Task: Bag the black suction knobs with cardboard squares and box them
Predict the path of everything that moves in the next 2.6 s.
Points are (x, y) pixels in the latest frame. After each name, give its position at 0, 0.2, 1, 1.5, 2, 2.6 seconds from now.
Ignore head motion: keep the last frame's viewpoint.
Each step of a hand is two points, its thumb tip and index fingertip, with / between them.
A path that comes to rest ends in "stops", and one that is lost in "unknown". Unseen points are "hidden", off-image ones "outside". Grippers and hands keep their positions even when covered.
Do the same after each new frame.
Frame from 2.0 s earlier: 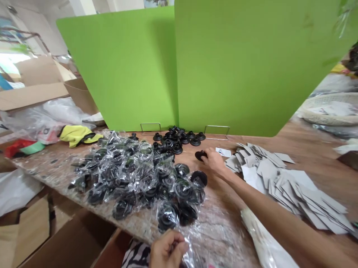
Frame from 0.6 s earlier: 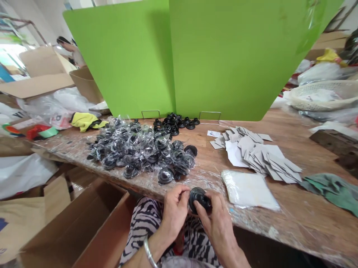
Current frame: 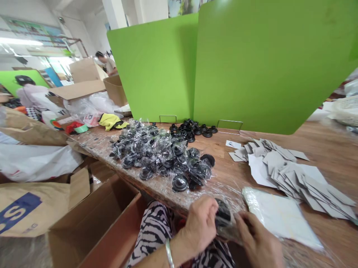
black suction knob: (222, 214) (215, 201) hidden hidden hidden hidden
small clear plastic bag: (227, 220) (217, 204) hidden hidden hidden hidden
small clear plastic bag: hidden hidden hidden (258, 194) (212, 205) (202, 217)
left hand: (215, 204)/(220, 216) (209, 179)/(214, 188) (209, 187)/(210, 176) (254, 223)/(265, 212) (205, 207)/(204, 196) (196, 200)/(196, 198)
right hand: (228, 215)/(230, 219) (234, 207)/(234, 218) (267, 195)/(264, 199) (264, 192)/(260, 199) (204, 226)/(197, 221) (213, 217)/(210, 223)

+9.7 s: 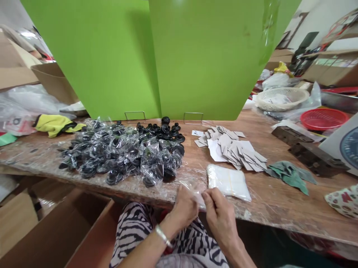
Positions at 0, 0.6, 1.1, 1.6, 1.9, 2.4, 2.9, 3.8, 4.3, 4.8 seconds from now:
small clear plastic bag: (197, 195) (159, 221) (171, 214) (179, 207) (179, 213) (169, 212) (173, 200) (185, 198) (190, 197) (154, 174)
black suction knob: hidden hidden hidden hidden hidden hidden (180, 138) (188, 197) (194, 196) (151, 179)
right hand: (207, 195)/(205, 203) (179, 206)/(178, 201) (182, 202)/(189, 210) (180, 199)/(191, 206) (182, 200)/(189, 204) (174, 210)/(173, 212) (179, 131)/(180, 134) (185, 200)/(188, 194) (194, 194)/(194, 202) (221, 172)/(222, 173)

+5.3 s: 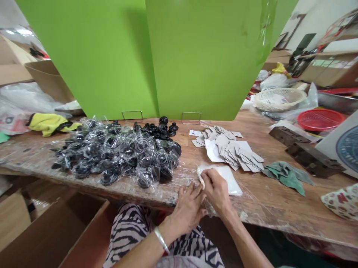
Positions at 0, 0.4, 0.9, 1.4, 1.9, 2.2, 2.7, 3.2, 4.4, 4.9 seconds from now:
small clear plastic bag: (202, 177) (204, 179) (172, 203) (173, 194) (172, 194) (166, 191) (164, 193) (167, 193) (178, 200) (187, 178)
black suction knob: hidden hidden hidden hidden hidden hidden hidden (174, 137) (182, 199) (189, 179)
left hand: (206, 210)/(211, 192) (176, 195)/(179, 206) (163, 189)/(164, 186) (172, 197)/(170, 196) (165, 198)/(169, 195) (167, 191)/(166, 193) (160, 191)/(161, 196) (162, 187)/(164, 188) (174, 197)/(177, 201) (173, 166)/(176, 171)
right hand: (204, 173)/(202, 178) (207, 181)/(205, 184) (185, 201)/(182, 192) (175, 195)/(182, 202) (177, 196)/(182, 197) (168, 213)/(169, 203) (177, 146)/(175, 152) (173, 134)/(174, 132) (186, 203)/(185, 198) (198, 178)/(196, 175)

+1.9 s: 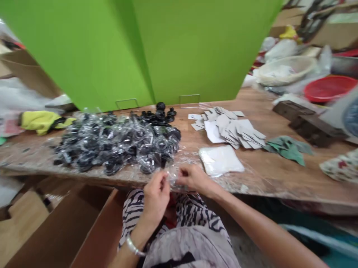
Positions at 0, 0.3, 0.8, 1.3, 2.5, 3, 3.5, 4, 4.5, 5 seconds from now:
small clear plastic bag: (173, 178) (167, 176) (166, 178) (168, 177) (180, 182) (186, 162) (151, 153) stops
black suction knob: hidden hidden hidden (171, 124) (183, 181) (188, 162) (153, 155) stops
small clear plastic bag: hidden hidden hidden hidden hidden hidden (210, 163) (204, 154) (181, 193) (185, 190)
left hand: (166, 182)/(169, 179) (167, 176)/(167, 177) (161, 176)/(162, 180) (163, 172)/(164, 174) (174, 180)/(178, 184) (171, 151)/(174, 155) (183, 167)/(188, 160) (197, 174)/(202, 166) (180, 180)/(181, 180) (172, 187)/(172, 189)
right hand: (177, 180)/(183, 180) (169, 195)/(170, 186) (175, 132)/(173, 137) (170, 121)/(171, 119) (187, 185)/(186, 180) (197, 160)/(195, 158) (213, 154)/(213, 157) (207, 143)/(208, 151) (188, 171)/(187, 180) (193, 167)/(197, 177)

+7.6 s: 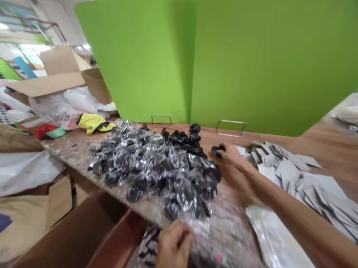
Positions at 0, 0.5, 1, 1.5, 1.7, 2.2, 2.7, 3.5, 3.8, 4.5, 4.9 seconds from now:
small clear plastic bag: outside outside outside (224, 267) outside outside outside outside (231, 263) outside (190, 192)
black suction knob: (218, 150) outside outside outside outside outside outside outside outside outside hidden
right hand: (215, 148)/(216, 147) outside outside outside outside outside outside outside outside/(238, 258) outside/(271, 264) (291, 239)/(285, 234)

